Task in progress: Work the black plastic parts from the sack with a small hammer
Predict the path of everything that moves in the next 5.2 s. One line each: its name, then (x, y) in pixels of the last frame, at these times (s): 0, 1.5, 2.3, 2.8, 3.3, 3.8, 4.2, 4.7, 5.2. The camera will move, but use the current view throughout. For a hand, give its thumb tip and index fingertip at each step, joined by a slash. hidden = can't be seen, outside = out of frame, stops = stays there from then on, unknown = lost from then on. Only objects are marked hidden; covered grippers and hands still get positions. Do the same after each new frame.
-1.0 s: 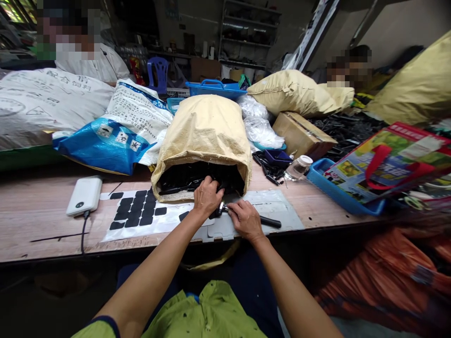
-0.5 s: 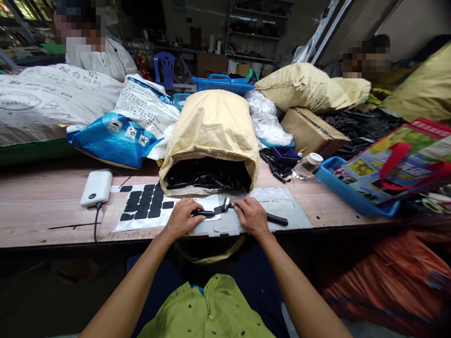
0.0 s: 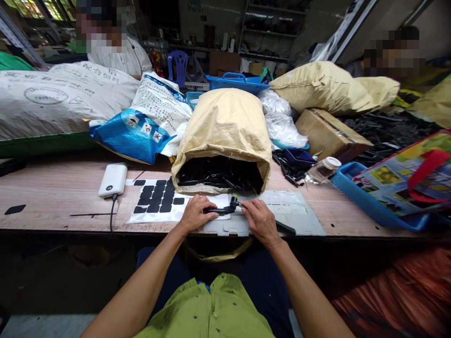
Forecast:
small hammer with black handle: (261, 216) (265, 214) (265, 214) (265, 213) (266, 212) (265, 213) (265, 213) (249, 218) (247, 220)
left hand: (216, 214)/(216, 209) (215, 216)/(216, 209) (208, 244)/(210, 237) (224, 251)/(227, 248) (230, 187)/(233, 185) (220, 212)/(220, 206) (216, 212)/(215, 205) stops
right hand: (244, 208)/(239, 202) (247, 207)/(241, 203) (246, 207)/(243, 203) (246, 207)/(242, 202) (246, 207)/(243, 203) (246, 207)/(243, 203) (247, 207)/(243, 203) (234, 209)/(227, 201) (232, 210)/(226, 203)

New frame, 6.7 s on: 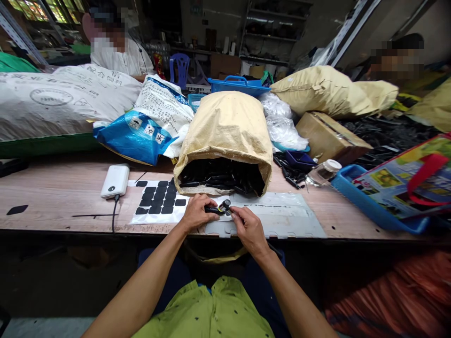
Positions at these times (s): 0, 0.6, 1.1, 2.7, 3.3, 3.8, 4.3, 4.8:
small hammer with black handle: (249, 225) (244, 224) (248, 227) (272, 215) (272, 215) (272, 215) (271, 216) (251, 222)
black plastic part: hidden hidden hidden hidden (191, 184) (211, 203) (215, 214) (216, 213)
right hand: (235, 214)/(228, 208) (230, 211)/(223, 204) (234, 214)/(226, 206) (254, 209)/(250, 205) (254, 209)/(250, 205) (254, 209)/(250, 205) (255, 209)/(249, 204) (236, 214)/(226, 206)

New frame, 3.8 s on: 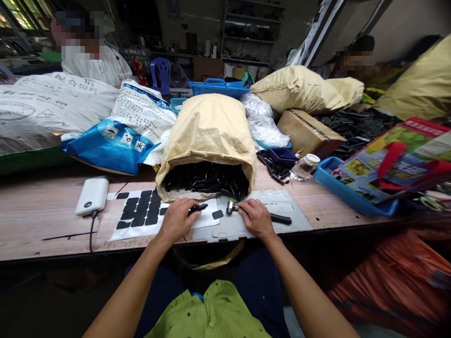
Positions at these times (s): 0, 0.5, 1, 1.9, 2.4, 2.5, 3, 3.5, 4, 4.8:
small hammer with black handle: (259, 213) (257, 215) (236, 224) (256, 217) stops
black plastic part: (197, 208) (202, 218) (203, 217) (203, 219) (217, 262) (209, 256) hidden hidden hidden hidden
black plastic part: hidden hidden hidden hidden hidden hidden hidden hidden (204, 204) (203, 214)
left hand: (197, 209)/(197, 205) (206, 221)/(204, 216) (206, 222)/(205, 216) (206, 222)/(204, 217) (214, 262)/(218, 259) (208, 258)/(211, 257) (214, 263)/(215, 263) (218, 190)/(215, 186) (204, 208)/(203, 204) (206, 216)/(206, 211)
right hand: (241, 210)/(237, 206) (241, 210)/(235, 205) (221, 217)/(211, 209) (239, 211)/(231, 207) stops

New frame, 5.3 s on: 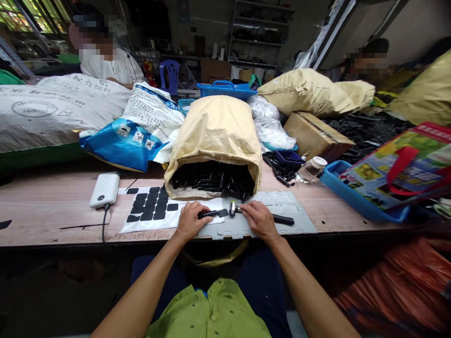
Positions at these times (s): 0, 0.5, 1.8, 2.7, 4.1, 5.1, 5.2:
small hammer with black handle: (261, 215) (241, 227) (262, 215) stops
black plastic part: hidden hidden hidden hidden (215, 211) (208, 216) (208, 217)
left hand: (210, 217)/(210, 212) (211, 218)/(211, 212) (211, 218)/(211, 214) (200, 260)/(205, 255) (212, 221)/(209, 220) (208, 219)/(210, 214) (208, 220)/(210, 215)
right hand: (245, 211)/(240, 207) (225, 216)/(217, 210) (246, 210)/(239, 206) stops

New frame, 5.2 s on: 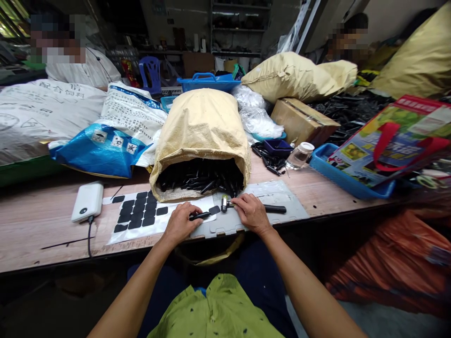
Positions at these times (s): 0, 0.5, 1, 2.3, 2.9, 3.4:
small hammer with black handle: (253, 207) (253, 206) (252, 210) (242, 223) (236, 226) (260, 214)
black plastic part: (199, 216) (199, 215) (201, 214) (201, 214) (208, 212) (201, 216)
right hand: (237, 206)/(231, 201) (237, 205)/(231, 201) (233, 204)/(227, 200) (225, 212)/(219, 204) (223, 215)/(215, 203) (242, 207)/(235, 201)

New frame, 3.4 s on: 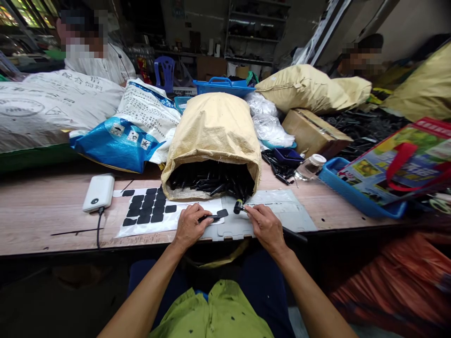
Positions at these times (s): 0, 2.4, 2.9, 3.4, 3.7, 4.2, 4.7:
small hammer with black handle: (268, 222) (274, 216) (274, 216) (274, 216) (276, 216) stops
black plastic part: (209, 218) (207, 217) (209, 216) (208, 217) (209, 216) (224, 260) hidden
left hand: (211, 218)/(212, 215) (209, 219)/(211, 214) (210, 220)/(212, 215) (210, 220)/(211, 215) (210, 219)/(211, 215) (215, 261)/(223, 251) (199, 259)/(205, 252)

